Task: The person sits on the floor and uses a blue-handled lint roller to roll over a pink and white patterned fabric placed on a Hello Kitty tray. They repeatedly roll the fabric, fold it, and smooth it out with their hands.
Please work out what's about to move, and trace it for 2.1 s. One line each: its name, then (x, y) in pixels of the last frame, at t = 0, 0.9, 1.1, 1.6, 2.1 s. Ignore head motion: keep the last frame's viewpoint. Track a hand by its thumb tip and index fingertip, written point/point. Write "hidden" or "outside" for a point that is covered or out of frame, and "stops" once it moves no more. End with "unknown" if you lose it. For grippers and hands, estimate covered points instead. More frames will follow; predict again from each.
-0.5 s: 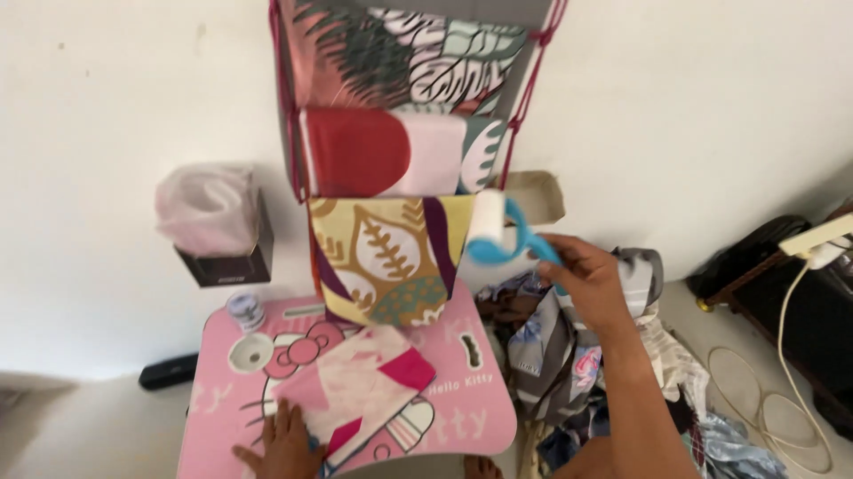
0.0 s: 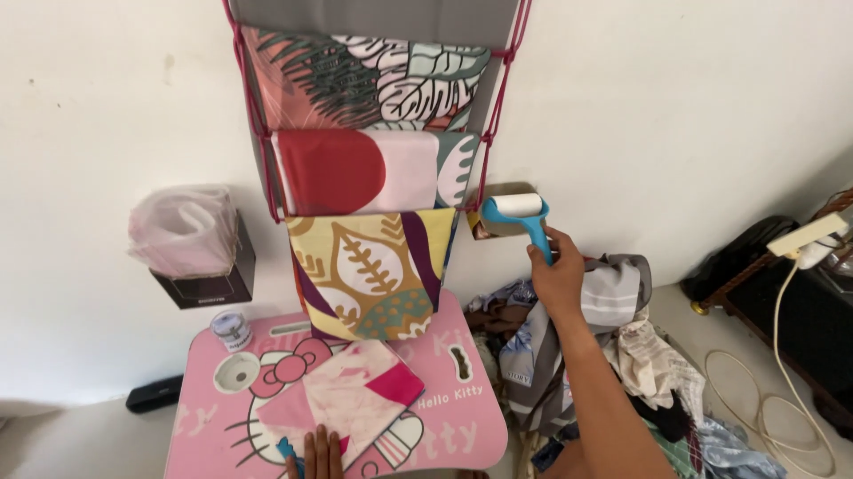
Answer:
folded pink and white patterned fabric: (343, 398) (343, 398) (353, 401) (347, 427) (359, 435)
left hand: (333, 434)/(325, 422) (341, 473)/(347, 429) outside/(349, 434) outside/(338, 462) outside/(314, 455)
right hand: (535, 246)/(546, 225) (428, 368)/(424, 333) (406, 457)/(383, 398) (410, 445)/(395, 422) (429, 409)/(419, 401)

